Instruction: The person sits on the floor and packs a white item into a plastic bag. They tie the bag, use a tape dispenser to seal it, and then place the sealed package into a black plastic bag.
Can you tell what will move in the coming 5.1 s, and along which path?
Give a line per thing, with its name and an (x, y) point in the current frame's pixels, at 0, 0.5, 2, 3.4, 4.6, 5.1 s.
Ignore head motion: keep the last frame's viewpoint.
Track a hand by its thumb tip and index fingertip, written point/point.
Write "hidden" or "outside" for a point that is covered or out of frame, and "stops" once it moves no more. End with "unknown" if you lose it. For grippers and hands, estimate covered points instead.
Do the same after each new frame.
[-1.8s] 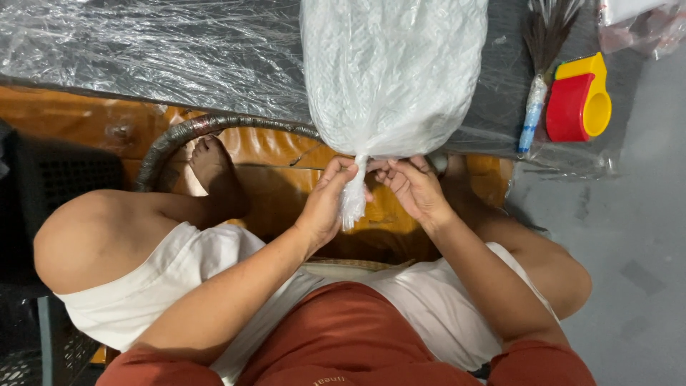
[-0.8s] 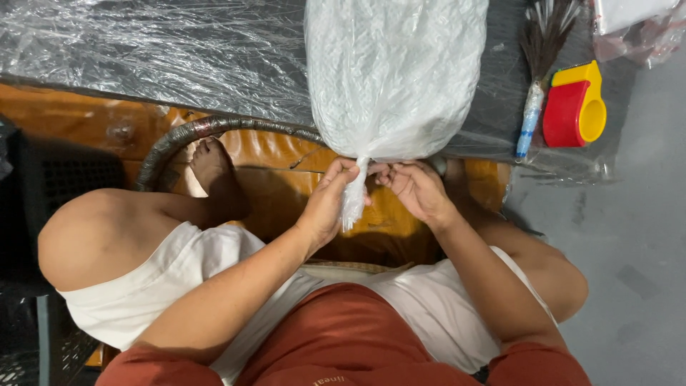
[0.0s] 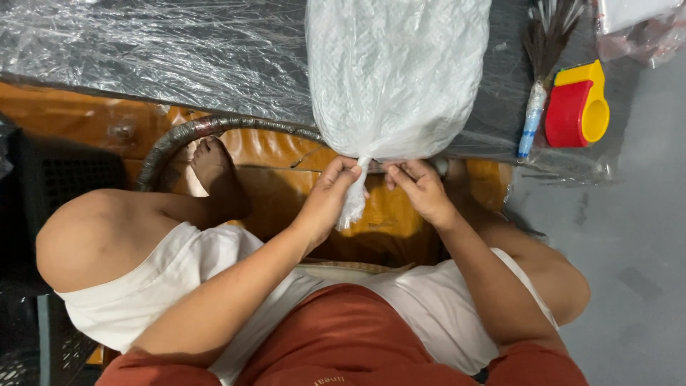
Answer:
white pillow in clear plastic bag: (397, 70) (396, 68) (395, 68) outside outside outside
left hand: (357, 170)/(362, 171) (356, 168)/(363, 170) (356, 167)/(361, 167) (440, 134)/(448, 132) (428, 117)/(395, 76) (449, 73)/(393, 43)
right hand: (392, 168)/(385, 165) (400, 170)/(385, 167) (324, 172)/(333, 181) (461, 144)/(483, 135) (405, 132)/(429, 47) (418, 115)/(420, 44)

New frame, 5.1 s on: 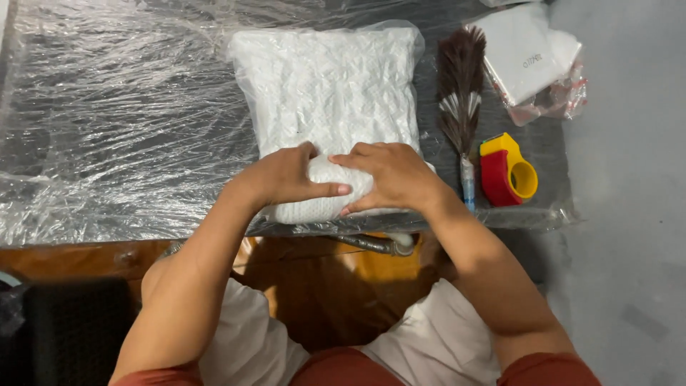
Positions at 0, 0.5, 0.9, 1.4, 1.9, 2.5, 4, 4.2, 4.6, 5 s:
white pillow in clear plastic bag: (332, 120) (340, 115) (340, 116) (339, 140) (329, 165) (331, 129) (331, 158) (338, 201) (349, 193) (349, 173)
left hand: (349, 191)/(314, 166) (351, 227)/(335, 154) (340, 211)/(323, 159) (344, 235)/(326, 189) (348, 251)/(317, 197) (329, 130)/(315, 143) (354, 225)/(325, 166) (363, 275)/(334, 207) (370, 209)/(332, 173) (363, 152)/(330, 152)
right hand: (345, 217)/(335, 163) (348, 211)/(338, 162) (340, 197)/(352, 155) (370, 228)/(363, 180) (358, 255)/(364, 180) (351, 166)/(348, 134) (364, 229)/(367, 139) (372, 277)/(373, 186) (375, 221)/(372, 156) (369, 170)/(368, 140)

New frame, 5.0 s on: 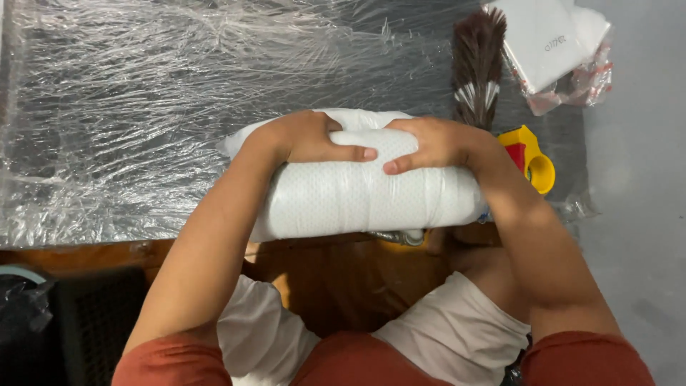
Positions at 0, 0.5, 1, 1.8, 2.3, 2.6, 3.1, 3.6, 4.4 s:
white pillow in clear plastic bag: (362, 175) (362, 181) (362, 191) (366, 178) (357, 177) (356, 187) (348, 202) (358, 227) (359, 165)
left hand: (378, 158)/(342, 152) (375, 171)/(338, 137) (378, 185)/(334, 155) (377, 145)/(335, 146) (369, 137)/(333, 141) (367, 154)/(331, 158) (375, 219)/(343, 114) (373, 269)/(339, 202) (371, 229)/(352, 168)
right hand: (382, 173)/(380, 139) (380, 181)/(376, 142) (382, 200)/(382, 153) (365, 148)/(386, 150) (336, 105)/(366, 137) (329, 126)/(359, 140) (350, 173)/(383, 175) (365, 295)/(378, 202) (382, 217)/(378, 177)

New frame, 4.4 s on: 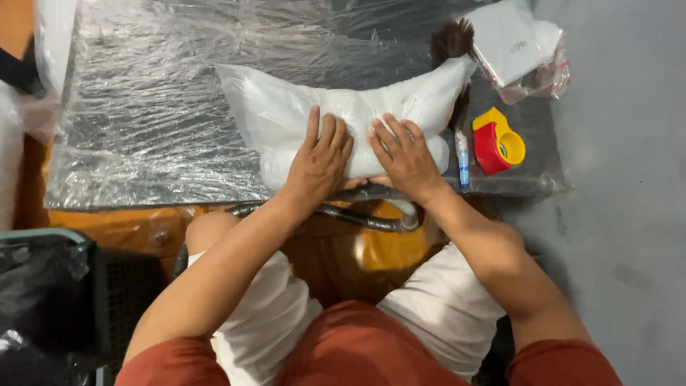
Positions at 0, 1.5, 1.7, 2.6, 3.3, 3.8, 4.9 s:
white pillow in clear plastic bag: (352, 129) (350, 142) (352, 142) (336, 147) (340, 143) stops
red and yellow tape dispenser: (496, 142) (496, 138) (500, 136) (373, 112) (362, 122) (364, 175) (373, 235)
left hand: (364, 185)/(345, 130) (361, 177)/(357, 146) (360, 180)/(357, 147) (344, 169)/(355, 146) (359, 188)/(345, 136) (355, 175)/(338, 129) (354, 191)/(340, 130)
right hand: (373, 180)/(367, 134) (479, 154)/(500, 153) (490, 154)/(507, 157) (367, 72)/(363, 98) (352, 93)/(350, 118) (350, 174)/(350, 188) (377, 240)/(373, 246)

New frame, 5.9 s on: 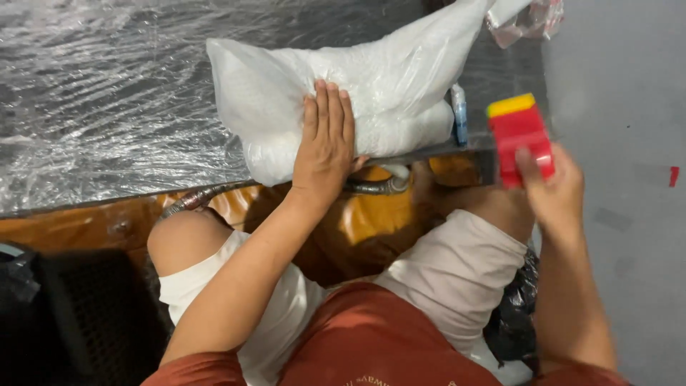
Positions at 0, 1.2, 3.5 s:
white pillow in clear plastic bag: (343, 102) (354, 100) (403, 107)
red and yellow tape dispenser: (520, 139) (513, 109) (513, 109)
black plastic bag: (517, 306) hidden (586, 265)
left hand: (366, 158)/(345, 92) (371, 157)/(343, 88) (364, 114)/(356, 81)
right hand: (522, 148)/(523, 157) (321, 73)/(333, 39) outside/(674, 305)

